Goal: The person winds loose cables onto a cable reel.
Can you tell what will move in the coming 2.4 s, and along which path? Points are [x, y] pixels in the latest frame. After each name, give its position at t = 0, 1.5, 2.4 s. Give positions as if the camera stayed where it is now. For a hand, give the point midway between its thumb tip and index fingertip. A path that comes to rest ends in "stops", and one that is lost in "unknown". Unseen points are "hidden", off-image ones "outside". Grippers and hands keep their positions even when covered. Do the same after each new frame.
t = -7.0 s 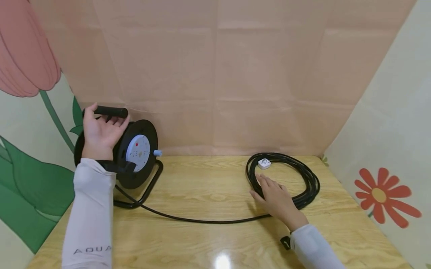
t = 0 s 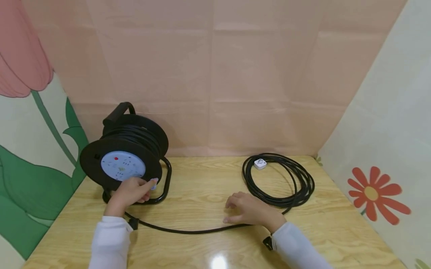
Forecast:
right hand: [237, 215] [244, 187] [258, 170]

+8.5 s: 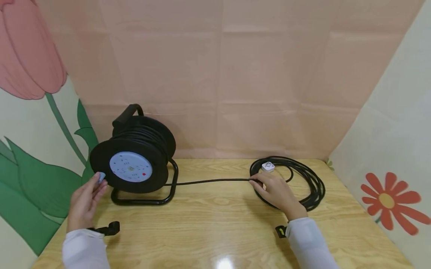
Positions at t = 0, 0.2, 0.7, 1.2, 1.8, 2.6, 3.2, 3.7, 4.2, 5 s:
left hand: [112, 175] [111, 172] [107, 169] [103, 162] [103, 152] [118, 146] [126, 146] [138, 148] [153, 152] [165, 160]
right hand: [261, 182] [260, 183] [258, 183] [256, 185] [246, 179] [241, 174] [235, 171] [226, 172] [213, 173] [203, 175]

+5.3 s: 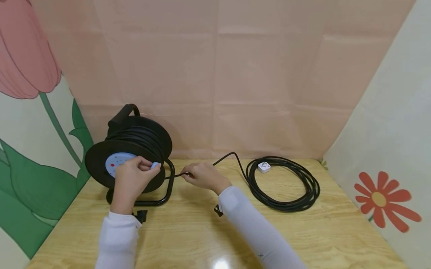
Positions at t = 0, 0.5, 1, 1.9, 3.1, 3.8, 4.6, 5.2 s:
left hand: [168, 167] [171, 176] [170, 179] [169, 184] [166, 190] [164, 190] [163, 191] [160, 193]
right hand: [192, 176] [182, 178] [184, 180] [195, 177] [230, 172] [252, 181] [280, 184] [287, 185]

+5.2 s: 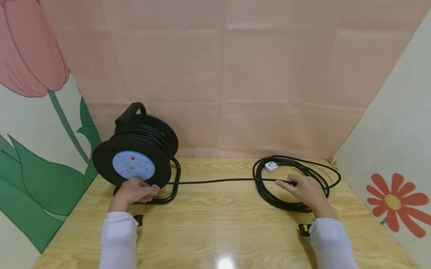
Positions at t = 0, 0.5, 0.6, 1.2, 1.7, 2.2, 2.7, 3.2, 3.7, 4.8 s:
left hand: [166, 192] [162, 194] [161, 194] [153, 194] [145, 194] [139, 192] [134, 191] [129, 185] [118, 175] [108, 161]

